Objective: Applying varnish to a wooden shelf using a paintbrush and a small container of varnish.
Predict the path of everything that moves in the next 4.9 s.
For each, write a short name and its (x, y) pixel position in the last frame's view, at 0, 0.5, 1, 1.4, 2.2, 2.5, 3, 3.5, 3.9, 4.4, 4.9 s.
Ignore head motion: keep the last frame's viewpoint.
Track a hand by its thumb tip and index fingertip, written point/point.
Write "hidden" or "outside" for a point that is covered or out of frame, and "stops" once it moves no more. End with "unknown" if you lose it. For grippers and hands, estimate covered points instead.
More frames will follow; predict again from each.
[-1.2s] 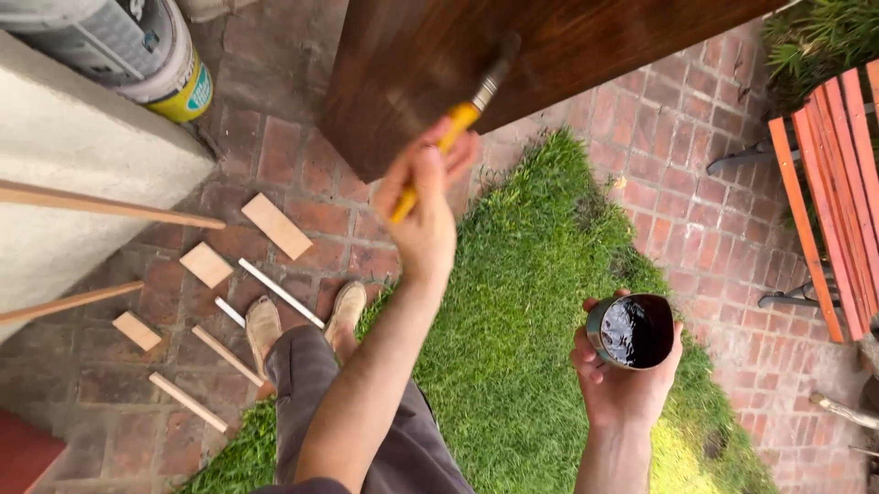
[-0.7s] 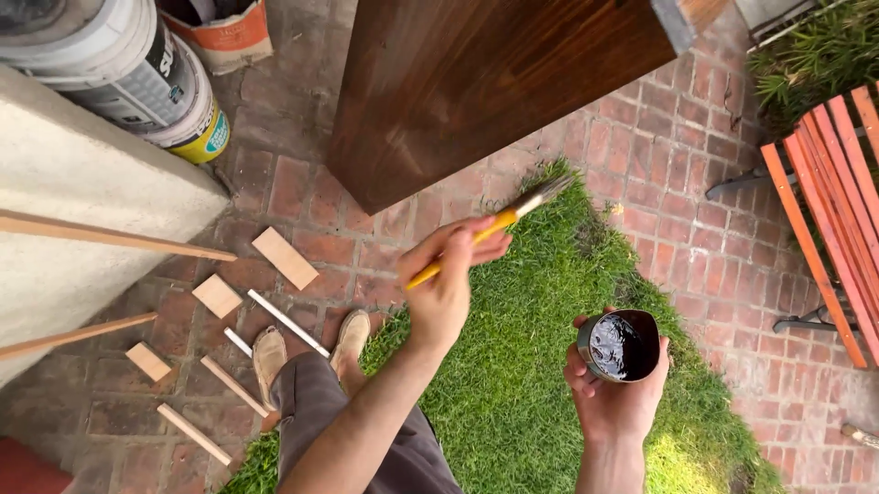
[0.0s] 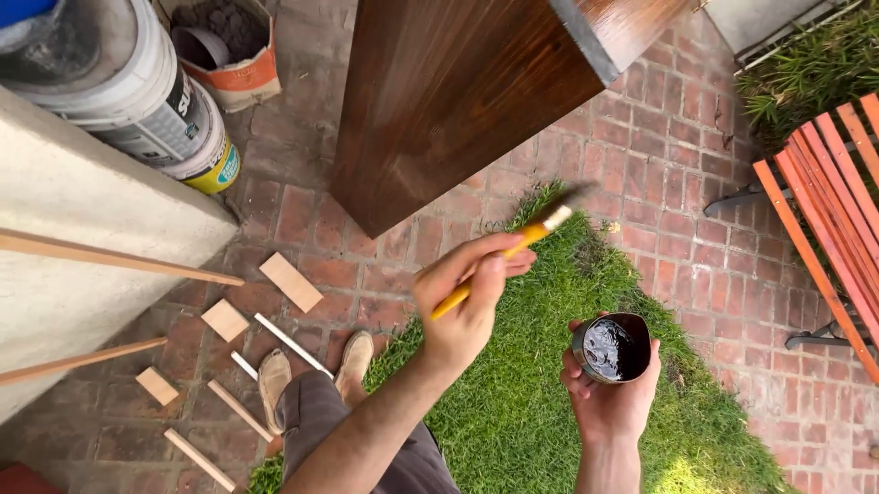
yellow-handled paintbrush: (522, 240) (438, 239) (623, 130) (451, 146) (371, 246) (411, 184) (429, 114) (373, 203) (358, 214) (461, 10) (384, 94)
small varnish container: (613, 349) (623, 351) (630, 353) (624, 351) (588, 358) (608, 364) (612, 365) (572, 339) (569, 338) (633, 363) (584, 332)
left hand: (490, 248)/(503, 229) (417, 265)/(438, 240) (575, 142)/(595, 146) (415, 178)/(432, 159) (368, 245)/(370, 243) (400, 182)/(408, 182) (385, 140)/(406, 124) (359, 210)/(365, 205) (354, 214)/(357, 215) (423, 13)/(441, 24) (351, 111)/(364, 105)
right hand: (650, 334)/(597, 320) (663, 342)/(607, 325) (673, 346)/(616, 327) (664, 342)/(608, 324) (623, 349)/(576, 334) (647, 357)/(595, 338) (652, 358)/(597, 340) (592, 323)/(558, 312) (598, 324)/(557, 309) (675, 349)/(619, 324) (610, 312)/(567, 297)

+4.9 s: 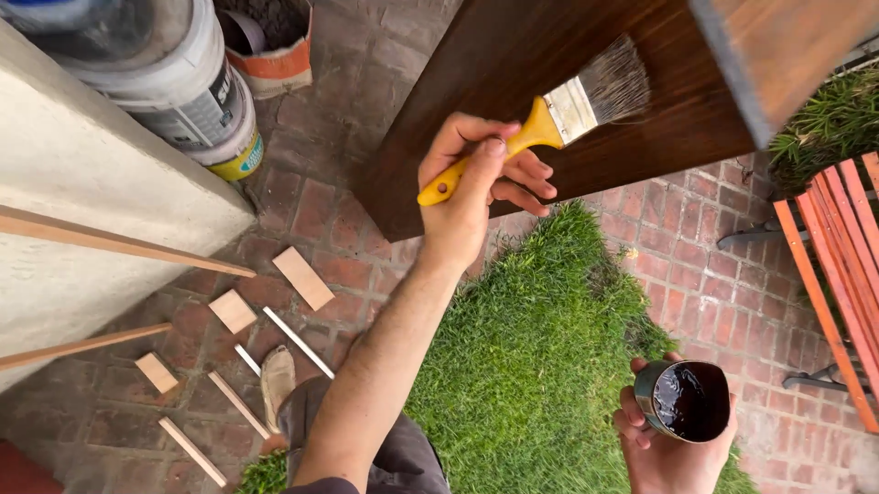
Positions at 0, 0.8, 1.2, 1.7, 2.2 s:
yellow-handled paintbrush: (537, 129) (390, 207) (541, 83) (682, 84) (467, 186)
small varnish container: (684, 399) (599, 351) (680, 392) (748, 424) (650, 370)
left hand: (496, 143)/(507, 136) (385, 207)/(389, 210) (535, 76)/(537, 96) (610, 114)/(618, 112) (445, 193)/(452, 189)
right hand: (718, 382)/(664, 357) (624, 335)/(582, 313) (731, 381)/(668, 351) (806, 412)/(738, 380) (696, 352)/(638, 331)

